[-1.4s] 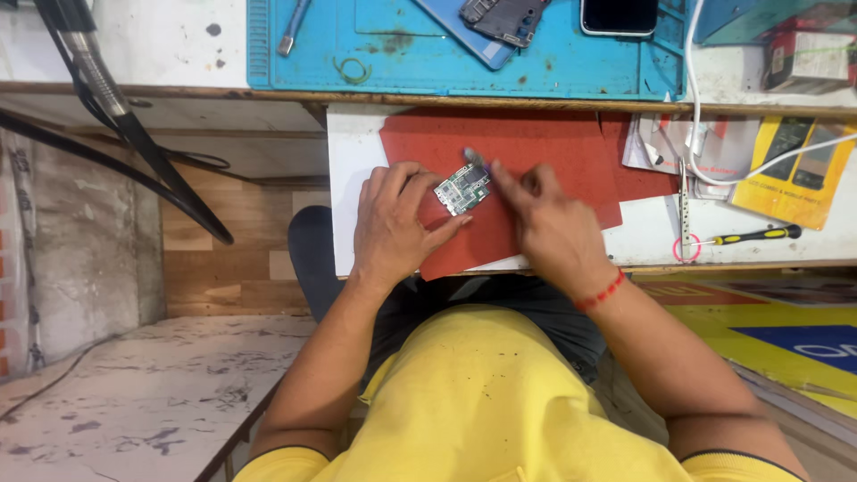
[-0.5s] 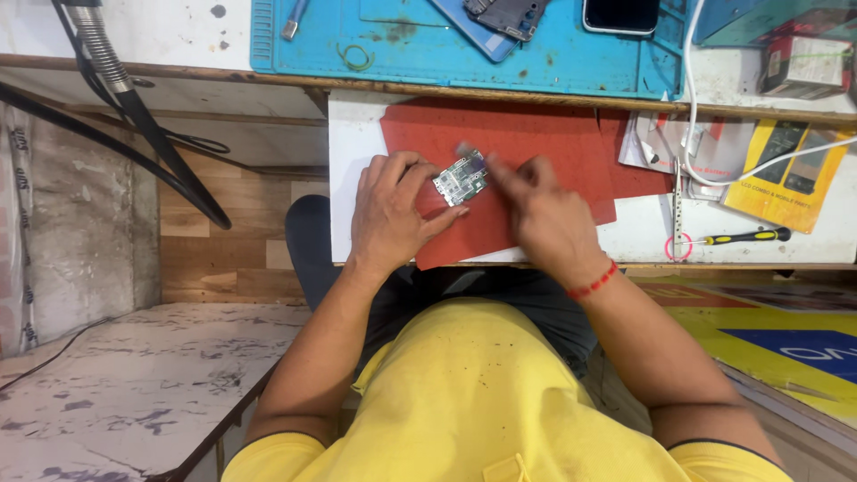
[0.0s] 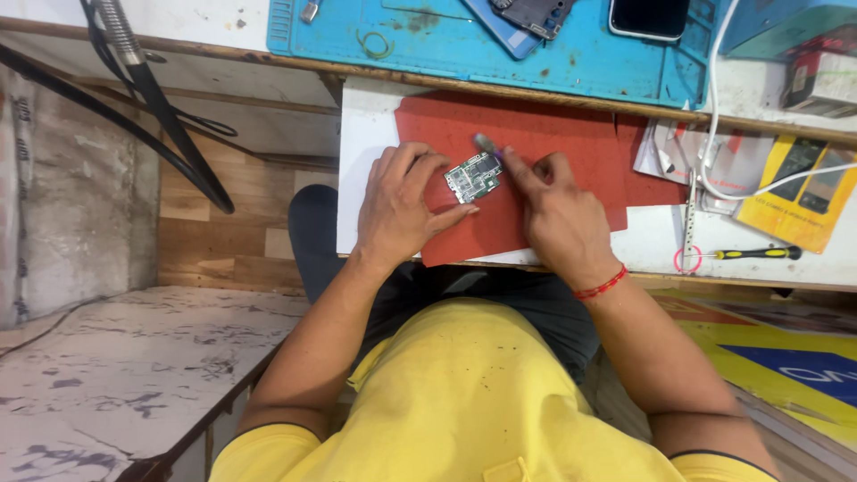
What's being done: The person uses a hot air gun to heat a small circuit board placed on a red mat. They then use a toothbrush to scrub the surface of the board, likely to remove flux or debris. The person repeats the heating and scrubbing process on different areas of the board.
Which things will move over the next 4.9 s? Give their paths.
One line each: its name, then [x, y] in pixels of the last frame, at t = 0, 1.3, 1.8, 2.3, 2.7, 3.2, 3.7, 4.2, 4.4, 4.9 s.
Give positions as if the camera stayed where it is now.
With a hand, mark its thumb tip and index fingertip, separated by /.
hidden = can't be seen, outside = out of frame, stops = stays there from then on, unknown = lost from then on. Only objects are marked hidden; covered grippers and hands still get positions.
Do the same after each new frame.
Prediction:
purple and teal toothbrush: [502, 159] [499, 181] [479, 197] [481, 197] [497, 165] [504, 170] [480, 200] [511, 175] [510, 172] [509, 167]
left hand: [471, 213]/[447, 164] [469, 219]/[445, 175] [464, 216]/[443, 166] [466, 216]/[440, 183] [466, 219]/[436, 189] [469, 218]/[447, 172] [472, 220]/[446, 161] [472, 218]/[452, 171] stops
right hand: [539, 197]/[511, 152] [531, 221]/[501, 177] [514, 224]/[474, 188] [517, 231]/[483, 192] [525, 200]/[499, 159] [536, 207]/[510, 164] [521, 241]/[483, 195] [548, 212]/[516, 170] [546, 203]/[514, 164] [544, 199]/[515, 158]

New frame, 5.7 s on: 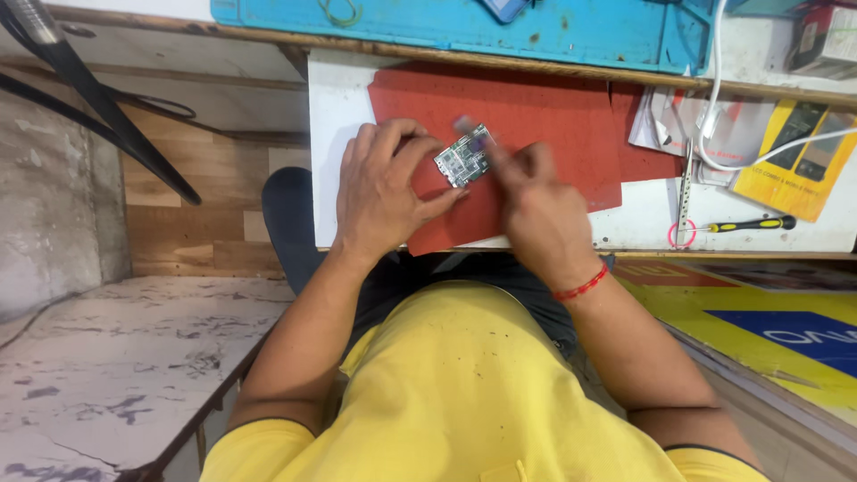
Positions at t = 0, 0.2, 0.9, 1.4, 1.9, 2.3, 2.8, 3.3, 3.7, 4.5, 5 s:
purple and teal toothbrush: [486, 146] [499, 142] [501, 144] [493, 153] [476, 172] [500, 148] [466, 164] [497, 161] [464, 182] [486, 165] [487, 158]
right hand: [523, 192]/[493, 144] [535, 181]/[506, 135] [534, 181]/[504, 135] [524, 188]/[494, 142] [518, 208]/[477, 164] [533, 186]/[502, 142] [505, 201]/[466, 155] [534, 193]/[497, 147] [514, 206]/[459, 173] [549, 171]/[480, 160] [527, 197]/[485, 151]

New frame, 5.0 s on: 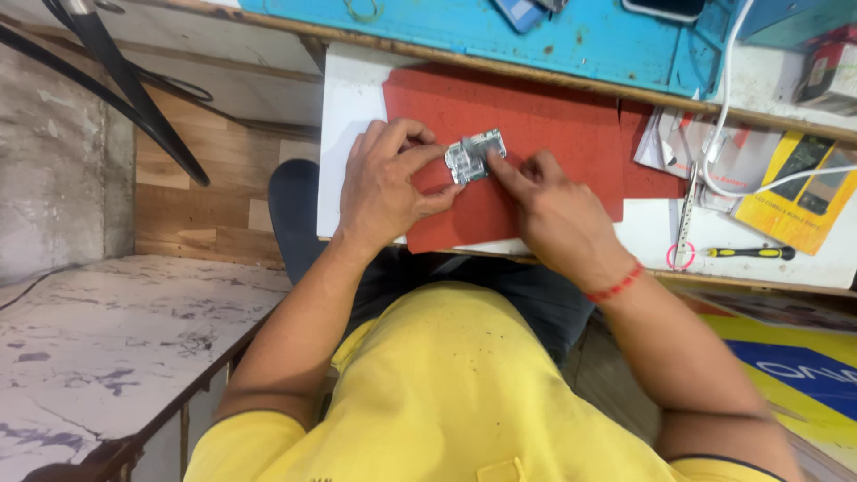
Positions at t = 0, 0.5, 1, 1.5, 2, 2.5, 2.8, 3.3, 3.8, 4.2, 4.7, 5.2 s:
purple and teal toothbrush: [495, 161] [493, 189] [477, 181] [504, 195] [514, 205] [510, 158] [509, 160] [538, 153] [515, 171] [619, 139] [622, 149] [622, 149]
black hot air gun: hidden hidden hidden outside outside outside outside outside outside outside [309, 95] [469, 201]
left hand: [454, 191]/[444, 151] [458, 182]/[448, 145] [458, 189]/[448, 143] [460, 187]/[445, 152] [472, 203]/[455, 170] [470, 201]/[450, 164] [468, 203]/[449, 163] [473, 200]/[451, 161] [462, 197]/[445, 159] outside [333, 104]/[279, 68] [461, 295]/[412, 217]
right hand: [531, 201]/[494, 153] [525, 230]/[492, 173] [519, 221]/[481, 175] [501, 214]/[506, 182] [512, 222]/[511, 190] [526, 191]/[505, 151] [528, 195]/[503, 150] [550, 187]/[537, 146] [526, 196]/[501, 156] [584, 192]/[607, 150] [539, 213]/[621, 146] [468, 222]/[499, 181]

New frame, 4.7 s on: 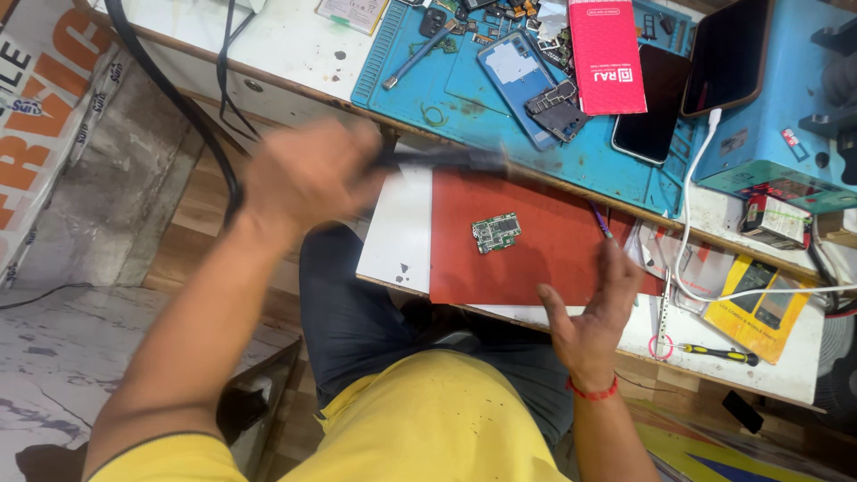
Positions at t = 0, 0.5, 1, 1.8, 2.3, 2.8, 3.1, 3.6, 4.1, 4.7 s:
black hot air gun: [388, 161] [485, 262] [388, 229] [409, 222] [418, 223] [420, 225] [419, 215] [420, 220] stops
left hand: [394, 171]/[362, 139] [467, 339]/[438, 266] [411, 209]/[413, 221] [416, 210]/[422, 218] [434, 216]/[436, 214] [442, 222]/[440, 212] [438, 210]/[431, 199] [445, 219]/[442, 210] [443, 222]/[440, 213] [439, 219]/[434, 208]
right hand: [540, 284]/[609, 239] [478, 283]/[509, 254] [536, 258]/[538, 216] [527, 247]/[515, 213] [524, 245]/[514, 215] [519, 244]/[516, 214] [519, 242]/[520, 211] [518, 244]/[517, 215] stops

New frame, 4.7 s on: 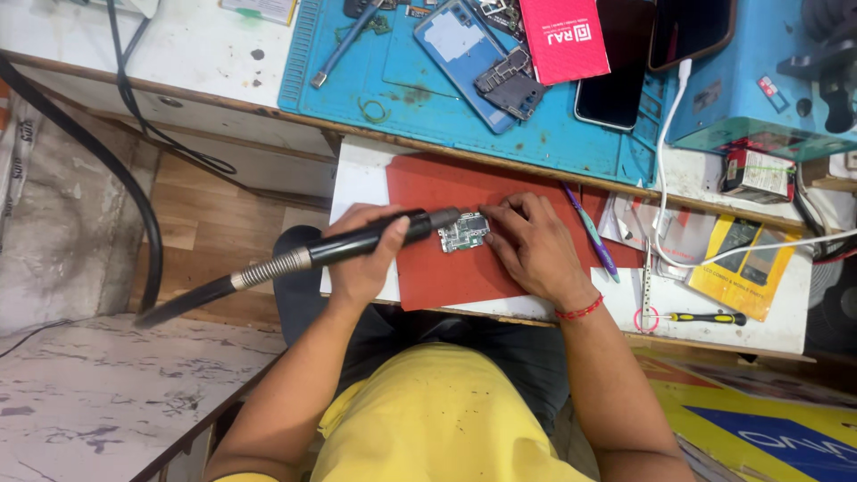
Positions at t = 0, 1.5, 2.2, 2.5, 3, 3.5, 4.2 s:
black hot air gun: [375, 237] [377, 238] [379, 245] [369, 238] [373, 238] [371, 244] [353, 251]
left hand: [403, 223]/[396, 211] [406, 225]/[404, 216] [408, 236]/[408, 223] [396, 219]/[393, 211] [403, 223]/[396, 211] [397, 223]/[392, 215] [379, 231]/[380, 226]

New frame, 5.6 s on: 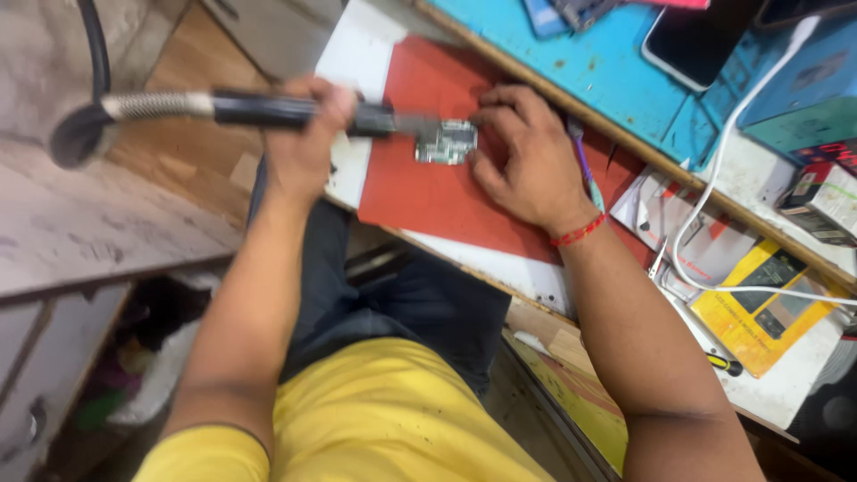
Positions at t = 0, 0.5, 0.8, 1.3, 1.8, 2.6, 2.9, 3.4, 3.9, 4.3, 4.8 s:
black hot air gun: [315, 114] [312, 115] [328, 129] [326, 128] [315, 106] [323, 133] [322, 121] [311, 108] [316, 127] [323, 134] [317, 122]
left hand: [346, 96]/[346, 96] [339, 94]/[348, 99] [362, 122]/[369, 117] [365, 110]/[362, 108] [350, 85]/[351, 83] [364, 122]/[367, 112] [359, 107]/[356, 99] [345, 88]/[344, 83] [352, 105]/[352, 108] [363, 117]/[360, 111] [353, 102]/[352, 102]

